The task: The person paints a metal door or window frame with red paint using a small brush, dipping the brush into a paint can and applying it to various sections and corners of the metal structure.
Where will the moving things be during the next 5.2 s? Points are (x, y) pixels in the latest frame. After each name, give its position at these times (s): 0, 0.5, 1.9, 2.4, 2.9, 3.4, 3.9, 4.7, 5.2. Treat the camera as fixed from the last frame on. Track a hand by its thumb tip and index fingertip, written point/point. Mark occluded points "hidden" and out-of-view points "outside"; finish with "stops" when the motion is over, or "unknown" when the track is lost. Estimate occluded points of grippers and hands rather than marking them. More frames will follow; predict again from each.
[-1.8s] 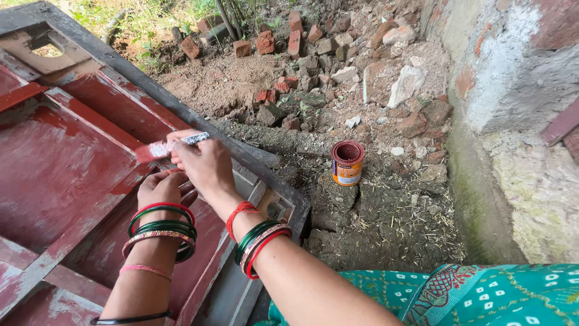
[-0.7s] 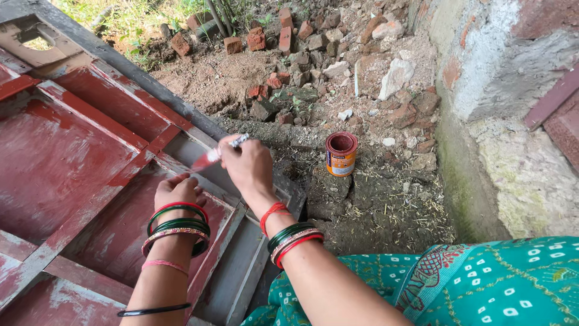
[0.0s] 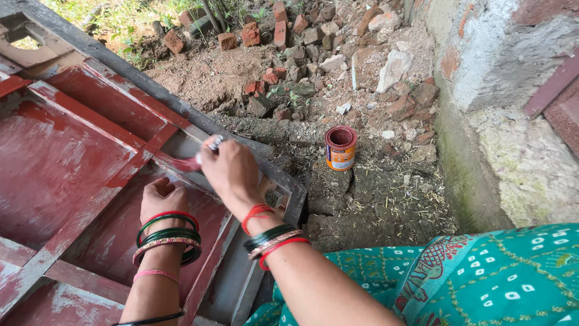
small white-handled paintbrush: (199, 157) (306, 135) (326, 123) (356, 112) (229, 115) (207, 153) (213, 150) (177, 173) (176, 168)
left hand: (180, 184)/(164, 183) (258, 159)/(248, 150) (319, 130)/(300, 121) (299, 136)/(266, 105) (181, 156)/(148, 148) (147, 177)/(121, 171) (164, 174)/(144, 169) (208, 191)/(207, 183) (191, 175)/(204, 171)
right hand: (205, 145)/(209, 150) (316, 124)/(308, 143) (327, 125)/(326, 123) (369, 99)/(364, 99) (246, 97)/(236, 99) (221, 141)/(215, 151) (215, 141)/(216, 142) (175, 173)/(176, 165) (182, 171)/(180, 161)

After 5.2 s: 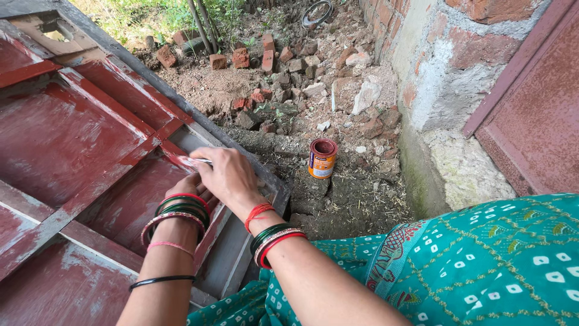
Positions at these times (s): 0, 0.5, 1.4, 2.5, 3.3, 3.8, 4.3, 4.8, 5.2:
small white-handled paintbrush: (192, 161) (186, 159) (200, 172) (205, 167) (184, 156) (208, 161) (224, 148) (220, 165) (230, 170)
left hand: (195, 172)/(205, 171) (206, 171)/(216, 168) (203, 170)/(215, 167) (209, 171)/(223, 166) (196, 177)/(210, 178) (182, 168)/(191, 163) (201, 172)/(206, 171) (216, 173)/(226, 173) (226, 172)/(237, 171)
right hand: (198, 164)/(195, 156) (196, 162)/(190, 156) (209, 169)/(203, 168) (217, 166)/(205, 160) (190, 157)/(188, 153) (223, 161)/(217, 171) (231, 149)/(223, 148) (234, 154)/(233, 157) (243, 162)/(239, 172)

